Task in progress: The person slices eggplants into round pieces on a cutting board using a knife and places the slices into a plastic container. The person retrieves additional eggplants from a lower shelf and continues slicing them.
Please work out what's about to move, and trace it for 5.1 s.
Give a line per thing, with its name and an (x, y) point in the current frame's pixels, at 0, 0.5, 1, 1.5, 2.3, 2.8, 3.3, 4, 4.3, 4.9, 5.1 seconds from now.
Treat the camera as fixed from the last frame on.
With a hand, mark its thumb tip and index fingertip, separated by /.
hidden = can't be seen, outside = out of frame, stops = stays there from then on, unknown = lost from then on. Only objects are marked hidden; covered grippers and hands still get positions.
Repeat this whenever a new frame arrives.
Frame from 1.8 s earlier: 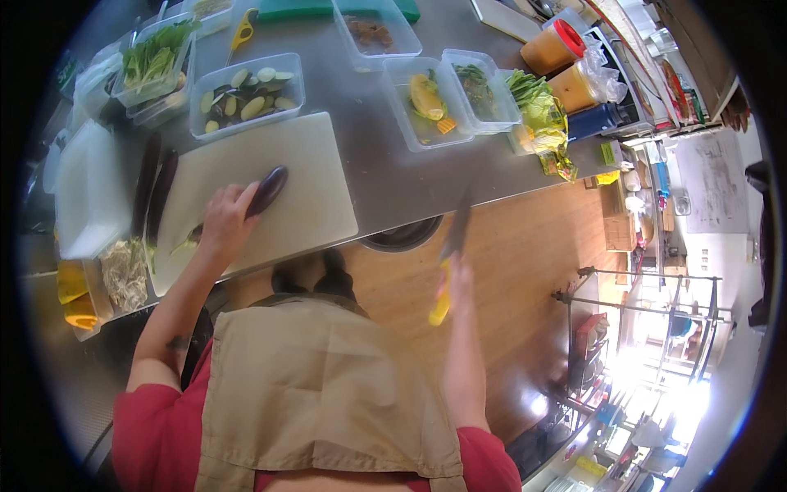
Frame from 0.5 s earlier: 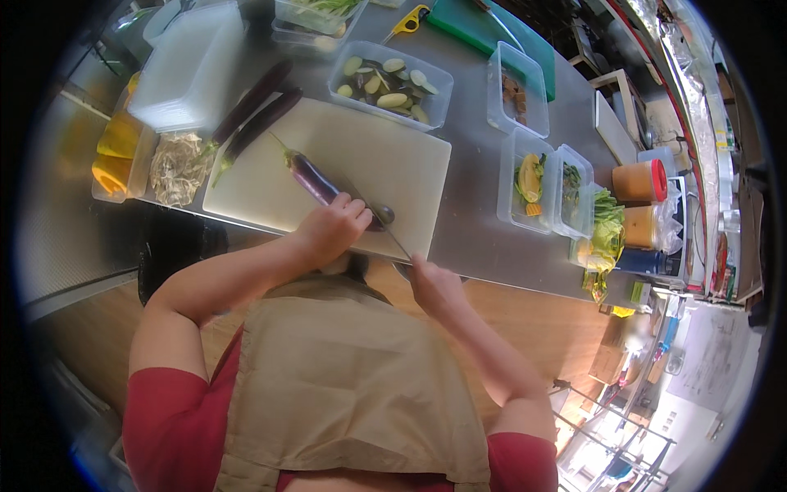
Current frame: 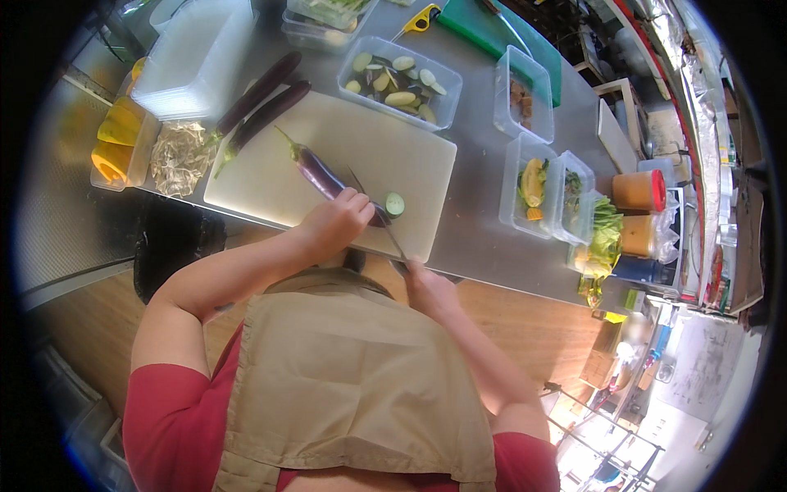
yellow-handled kitchen knife: (393, 239) (383, 234) (392, 254) (392, 205) (382, 234) (380, 183) (361, 207) (375, 228) (359, 203) (385, 240) (370, 220)
long purple eggplant: (332, 187) (329, 185) (326, 180) (332, 179) (329, 181) (323, 174) (329, 176) (329, 186) stops
left hand: (353, 221)/(363, 213) (346, 215)/(357, 206) (339, 211)/(352, 199) (338, 198)/(354, 186) (330, 194)/(343, 184) (318, 183)/(332, 175) (320, 189)/(333, 180) (319, 193)/(328, 187) (321, 192)/(334, 182) (325, 192)/(330, 187) (326, 193)/(331, 189)
right hand: (408, 277)/(417, 273) (393, 269)/(403, 260) (403, 292)/(413, 283) (399, 237)/(412, 229) (394, 269)/(408, 261) (384, 214)/(396, 205) (368, 241)/(380, 230) (389, 263)/(401, 253) (368, 236)/(381, 226) (398, 273)/(411, 263) (379, 250)/(392, 242)

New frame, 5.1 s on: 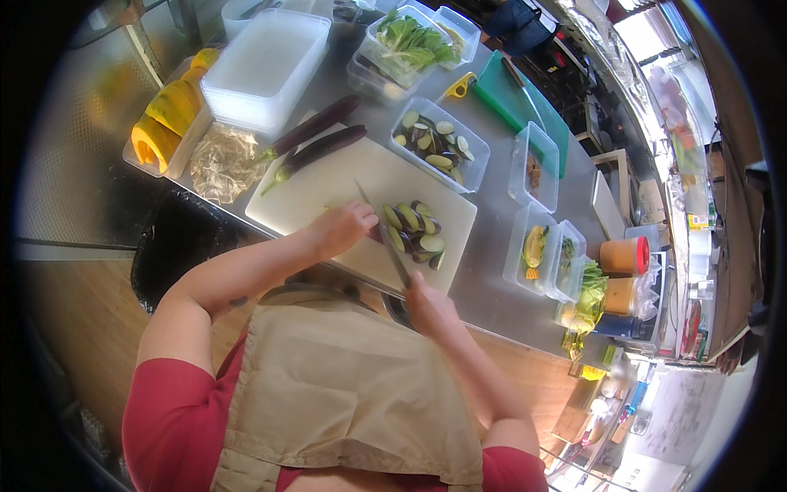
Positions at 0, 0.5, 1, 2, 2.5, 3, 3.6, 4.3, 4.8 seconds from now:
yellow-handled kitchen knife: (398, 262) (392, 264) (400, 279) (440, 273) (427, 259) (472, 178) (486, 271) (471, 264) (469, 254)
bunch of eggplant slices: (414, 231) (414, 231) (414, 231) (421, 233) (417, 231) (463, 145) stops
left hand: (364, 231)/(369, 228) (361, 233)/(367, 226) (354, 228)/(366, 220) (400, 272)/(418, 217) (415, 256)/(431, 218) (459, 163)/(477, 127) (383, 283)/(404, 276) (453, 152)/(467, 138) (380, 172)/(386, 157)
right hand: (403, 290)/(414, 284) (401, 292)/(412, 286) (406, 311)/(418, 303) (441, 295)/(446, 292) (423, 275)/(430, 272) (474, 192)/(481, 189) (482, 295)/(488, 293) (466, 290)/(471, 286) (466, 281)/(472, 278)

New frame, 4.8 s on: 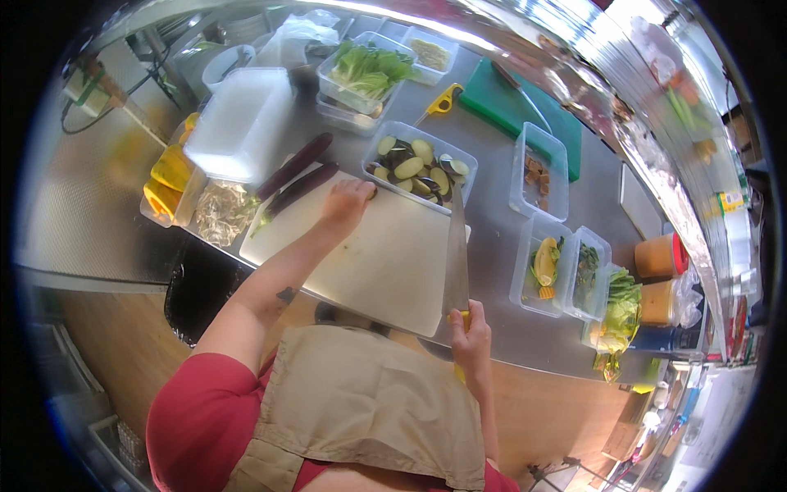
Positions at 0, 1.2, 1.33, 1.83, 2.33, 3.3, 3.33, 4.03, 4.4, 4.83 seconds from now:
yellow-handled kitchen knife: (457, 280) (427, 315) (443, 328) (419, 310) (410, 303) (379, 279) (380, 285) (380, 291) (356, 264) (371, 289)
long purple eggplant: (299, 189) (360, 268) (358, 268) (351, 268) (344, 269) (332, 271) (332, 271) (321, 264) stops
left hand: (366, 205)/(369, 190) (373, 281)/(383, 275) (371, 282)/(380, 274) (362, 281)/(373, 270) (354, 280)/(363, 266) (338, 278)/(346, 266) (335, 279)/(343, 267) (323, 274)/(332, 261) (325, 272)/(334, 260) (318, 271)/(328, 259)
right hand: (454, 311)/(463, 306) (441, 343)/(446, 335) (458, 360)/(465, 353) (435, 338)/(440, 330) (429, 330)/(430, 319) (394, 306)/(401, 296) (398, 313)/(404, 302) (400, 319)/(407, 306) (368, 287)/(376, 275) (389, 316)/(399, 306)

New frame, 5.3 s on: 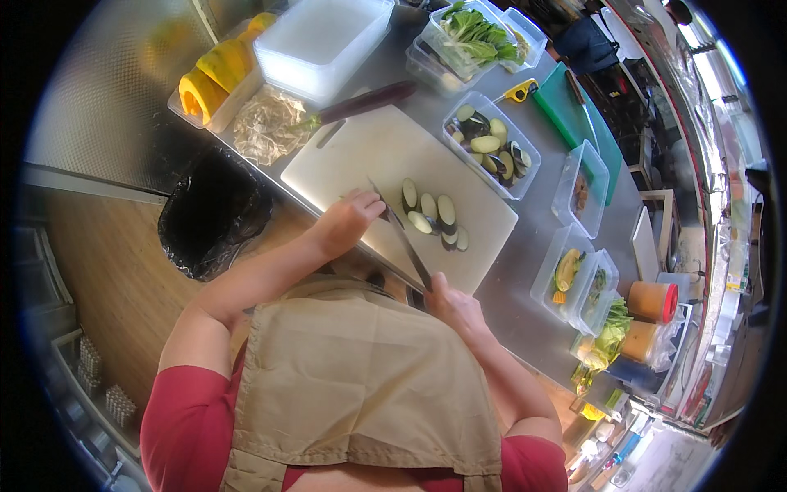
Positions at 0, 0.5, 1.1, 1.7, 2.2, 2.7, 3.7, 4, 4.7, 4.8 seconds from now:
yellow-handled kitchen knife: (416, 262) (432, 222) (453, 257) (468, 221) (523, 268) (485, 283) (457, 276) (452, 274) (446, 278) (440, 269)
long purple eggplant: (365, 102) (365, 102) (365, 102) (365, 102) (365, 102) (365, 102) (413, 218) (411, 215) stops
bunch of eggplant slices: (433, 214) (433, 214) (441, 220) (469, 179) (495, 144) (495, 144) (495, 144) hidden hidden hidden
left hand: (371, 215)/(380, 209) (358, 211)/(366, 200) (445, 256)/(458, 198) (479, 191)/(494, 167) (452, 123)/(469, 109) (221, 194)/(197, 191) (410, 227)/(428, 225) (416, 241)/(429, 238) (412, 240)/(422, 235) (411, 242)/(421, 238)
right hand: (425, 293)/(438, 287) (433, 251)/(446, 241) (445, 273)/(456, 268) (457, 230)/(469, 228) (516, 288)/(523, 287) (477, 306)/(483, 307) (454, 311)/(462, 303) (454, 314)/(462, 306) (450, 313)/(457, 307) (442, 304)/(447, 298)

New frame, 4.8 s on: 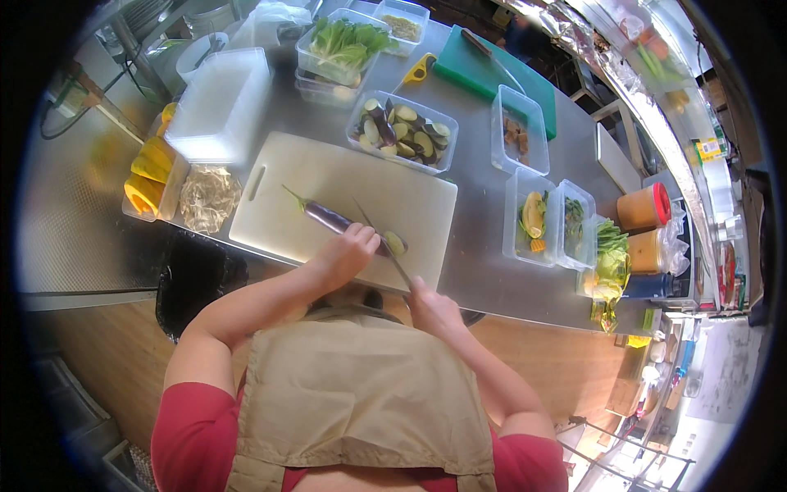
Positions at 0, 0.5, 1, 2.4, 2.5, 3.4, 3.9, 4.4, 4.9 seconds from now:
yellow-handled kitchen knife: (398, 266) (391, 266) (381, 258) (355, 223) (352, 235) (353, 251) stops
long purple eggplant: (344, 228) (342, 225) (336, 221) (323, 212) (318, 211) stops
left hand: (361, 252)/(368, 244) (352, 248)/(363, 236) (342, 240)/(354, 228) (312, 220)/(324, 210) (313, 220)/(323, 211) (307, 220)/(318, 212) (300, 222)/(315, 211) (302, 220)/(314, 206) (307, 219)/(312, 213)
right hand: (413, 297)/(417, 290) (405, 297)/(409, 289) (393, 291)/(398, 283) (365, 251)/(374, 241) (365, 271)/(376, 258) (368, 285)/(377, 275) (373, 281)/(381, 270) (375, 291)/(386, 283) (366, 286)/(377, 277)

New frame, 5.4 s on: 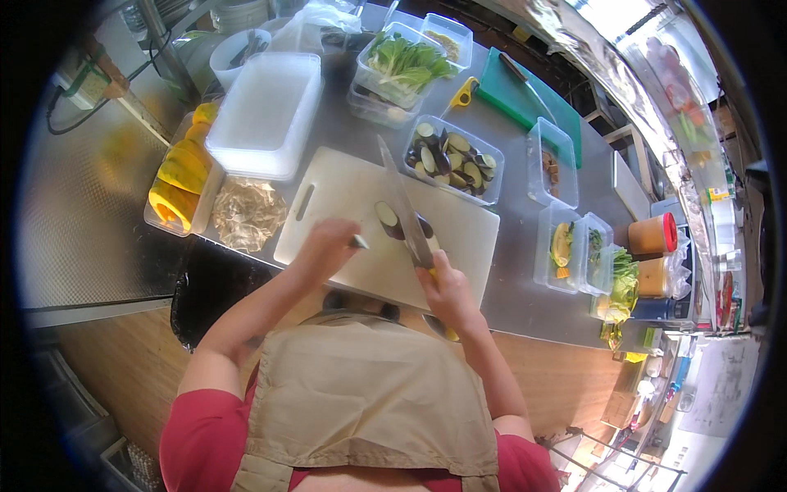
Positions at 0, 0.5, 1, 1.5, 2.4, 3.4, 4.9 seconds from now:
yellow-handled kitchen knife: (414, 234) (429, 243) (470, 274) (448, 262) (502, 168) (523, 289) (510, 286)
bunch of eggplant slices: (406, 226) (406, 226) (445, 257) (453, 244) (480, 164) hidden (455, 158)
left hand: (355, 252)/(358, 230) (233, 273)/(214, 250) (426, 278)/(431, 220) (458, 273)/(450, 238) (478, 176)/(474, 155) (446, 145)/(441, 132) (483, 184)/(487, 154)
right hand: (419, 271)/(431, 263) (434, 269)/(444, 261) (474, 300)/(480, 298) (454, 285)/(459, 279) (507, 197)/(514, 192) (519, 308)/(526, 306) (503, 315)/(510, 311)

